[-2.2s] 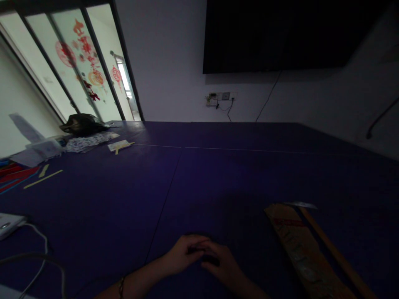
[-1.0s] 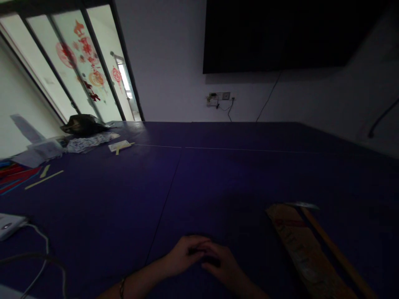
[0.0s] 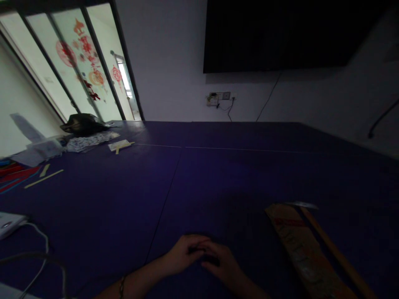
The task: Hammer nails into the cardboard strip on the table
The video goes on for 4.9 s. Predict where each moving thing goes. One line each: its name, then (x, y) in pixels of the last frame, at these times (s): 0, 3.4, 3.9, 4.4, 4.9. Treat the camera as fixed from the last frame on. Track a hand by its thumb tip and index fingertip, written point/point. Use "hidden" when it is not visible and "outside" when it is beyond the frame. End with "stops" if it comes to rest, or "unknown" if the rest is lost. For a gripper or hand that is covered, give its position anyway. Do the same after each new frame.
left hand: (205, 255)/(214, 246) (227, 258)/(223, 263) (201, 241)/(203, 252) (208, 256)/(213, 248) (207, 257)/(213, 246)
right hand: (202, 265)/(194, 250) (201, 257)/(199, 261) (203, 262)/(195, 249) stops

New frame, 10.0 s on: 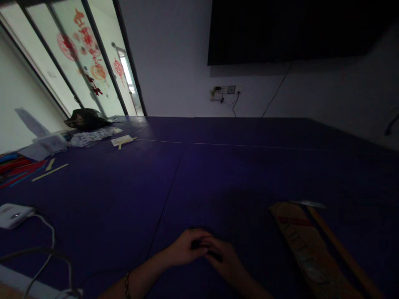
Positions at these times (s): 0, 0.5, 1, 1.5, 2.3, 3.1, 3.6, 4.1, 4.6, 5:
right hand: (205, 255)/(197, 248) (207, 261)/(197, 245) (206, 266)/(199, 245) (206, 263)/(197, 246) stops

